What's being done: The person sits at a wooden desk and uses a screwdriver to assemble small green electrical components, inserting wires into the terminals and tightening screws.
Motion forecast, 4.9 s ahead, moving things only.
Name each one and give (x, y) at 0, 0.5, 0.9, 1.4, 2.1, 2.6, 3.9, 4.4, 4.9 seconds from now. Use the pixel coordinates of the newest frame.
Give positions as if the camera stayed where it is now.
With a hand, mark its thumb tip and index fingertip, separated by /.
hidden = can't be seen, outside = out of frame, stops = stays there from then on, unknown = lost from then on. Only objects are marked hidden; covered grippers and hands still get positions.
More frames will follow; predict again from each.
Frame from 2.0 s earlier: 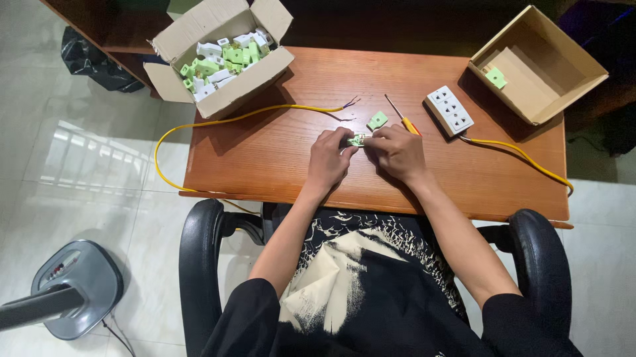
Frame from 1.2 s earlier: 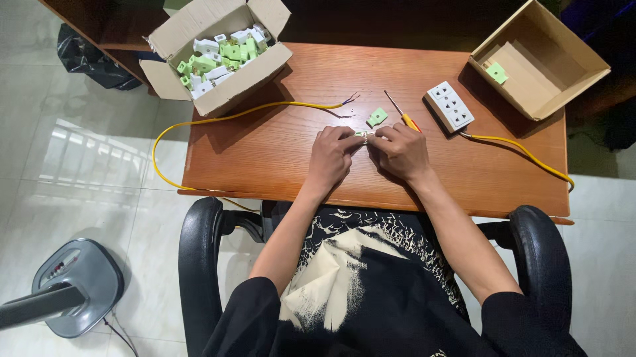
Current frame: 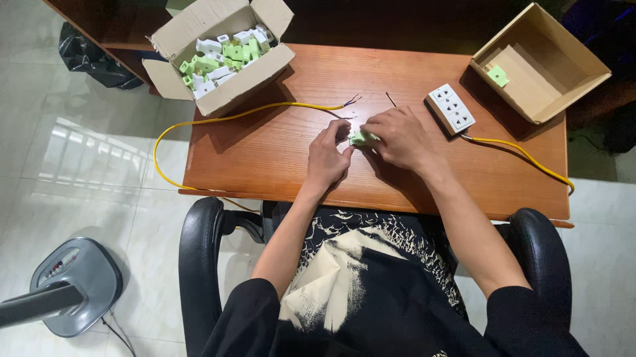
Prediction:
green two-pin plug: (356, 140) (355, 140) (361, 141) (355, 136) (350, 128) (363, 124) (355, 122) (362, 122) (355, 120)
yellow-handled screwdriver: (392, 101) (392, 101) (392, 101) (392, 101) (392, 101) (392, 101) (432, 123) (423, 138) (474, 172)
left hand: (353, 151)/(350, 127) (355, 150)/(353, 128) (356, 148)/(356, 127) (358, 147)/(356, 134) (354, 132)/(355, 127) (364, 130)/(364, 119) (355, 126)/(361, 123) (365, 133)/(360, 122) (359, 129)/(352, 123)
right hand: (369, 144)/(363, 132) (367, 146)/(360, 138) (363, 150)/(365, 135) (359, 138)/(362, 115) (360, 123)/(363, 121) (369, 124)/(367, 122) (387, 129)/(392, 114) (406, 140)/(403, 129) (408, 147)/(400, 139)

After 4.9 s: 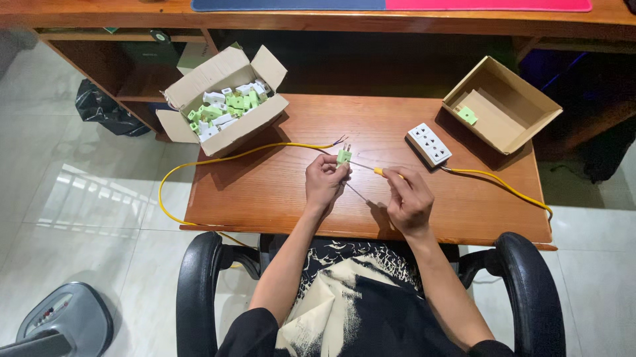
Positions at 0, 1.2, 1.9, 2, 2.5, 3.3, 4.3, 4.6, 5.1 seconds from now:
right hand: (390, 179)/(382, 172) (372, 177)/(388, 168) (372, 176)/(391, 165) (376, 172)/(392, 174) (376, 170)/(391, 174) (379, 168)/(394, 175) stops

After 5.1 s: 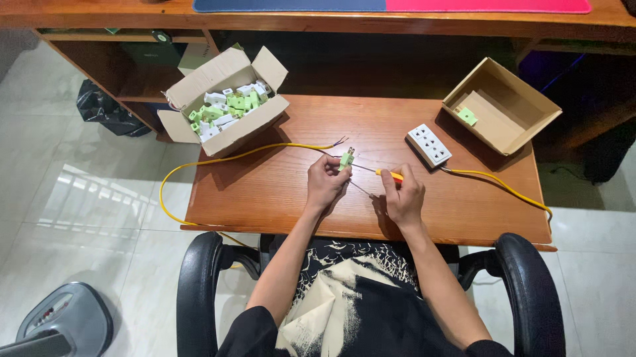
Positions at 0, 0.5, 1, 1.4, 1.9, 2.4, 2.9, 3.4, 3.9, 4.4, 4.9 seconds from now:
green two-pin plug: (347, 160) (346, 160) (345, 160) (346, 161) (346, 160) (345, 159) (347, 158) (345, 155) (408, 114) (487, 117) (484, 132)
yellow-handled screwdriver: (383, 173) (382, 172) (382, 175) (382, 175) (380, 175) (379, 179) (372, 141) stops
left hand: (350, 168)/(342, 162) (350, 170)/(341, 163) (350, 170)/(341, 162) (351, 171)/(342, 163) (350, 169)/(341, 162) (349, 169)/(341, 161) (349, 165)/(344, 159) (344, 161)/(340, 148) stops
right hand: (381, 170)/(388, 176) (388, 168)/(394, 176) (380, 173)/(389, 180) (385, 169)/(391, 183) (377, 175)/(384, 177) (378, 177)/(385, 187) (371, 146)/(379, 142) (351, 162)/(353, 155) (406, 122)/(406, 117) (497, 116)/(498, 113) (498, 120)/(500, 120)

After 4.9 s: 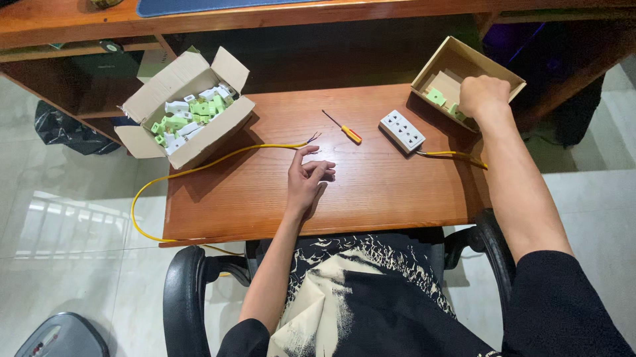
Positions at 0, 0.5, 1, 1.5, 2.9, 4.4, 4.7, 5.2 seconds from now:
yellow-handled screwdriver: (346, 130) (346, 130) (346, 130) (346, 130) (345, 133) (383, 136) (365, 155) (365, 161)
green two-pin plug: hidden hidden hidden (180, 105) (286, 135) (332, 137) stops
left hand: (326, 164)/(317, 148) (319, 174)/(314, 162) (164, 126)/(170, 126) (181, 113)/(174, 109) (290, 139)/(285, 126) (327, 146)/(337, 135) (329, 145)/(333, 136) (333, 148)/(334, 141)
right hand: (469, 98)/(471, 98) (448, 99)/(452, 96) (406, 171)/(403, 164) (374, 180)/(368, 169) (339, 154)/(341, 136) (390, 142)/(382, 131) (371, 153)/(364, 150) (353, 156)/(352, 155)

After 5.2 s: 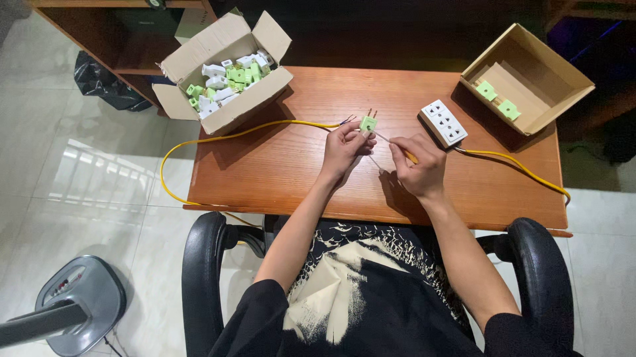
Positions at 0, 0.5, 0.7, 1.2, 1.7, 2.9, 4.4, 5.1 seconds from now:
yellow-handled screwdriver: (401, 150) (398, 129) (399, 123) (389, 120) (380, 120) stops
right hand: (389, 143)/(388, 141) (384, 126)/(399, 128) (388, 121)/(412, 128) (378, 121)/(399, 120) (391, 119)/(371, 101) (382, 132)/(366, 100) (388, 129)/(364, 101) (378, 127)/(367, 101)

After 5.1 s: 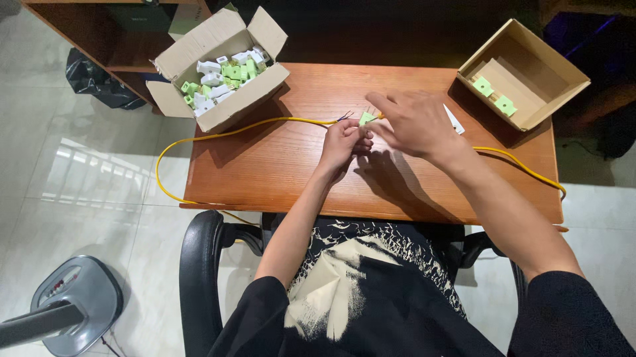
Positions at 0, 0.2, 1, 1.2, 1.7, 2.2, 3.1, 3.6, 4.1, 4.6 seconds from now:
yellow-handled screwdriver: (380, 116) (379, 117) (376, 119) (391, 104) (389, 112) (384, 105) stops
green two-pin plug: (366, 118) (367, 119) (368, 120) (368, 121) (369, 124) (364, 128) (364, 132) stops
green plug cover: hidden hidden hidden hidden hidden hidden (365, 130) (364, 112) stops
left hand: (368, 129)/(368, 125) (368, 127)/(369, 124) (369, 127)/(370, 125) (370, 127)/(372, 126) (370, 130)/(371, 128) (366, 128)/(367, 124) (358, 141)/(359, 130) (359, 144)/(358, 130) stops
right hand: (376, 123)/(364, 96) (389, 122)/(360, 96) (381, 117)/(370, 101) (396, 101)/(389, 86) (392, 128)/(391, 122) (369, 138)/(363, 122) (372, 138)/(368, 129) (372, 120)/(371, 111) (375, 118)/(374, 108) (374, 140)/(373, 131)

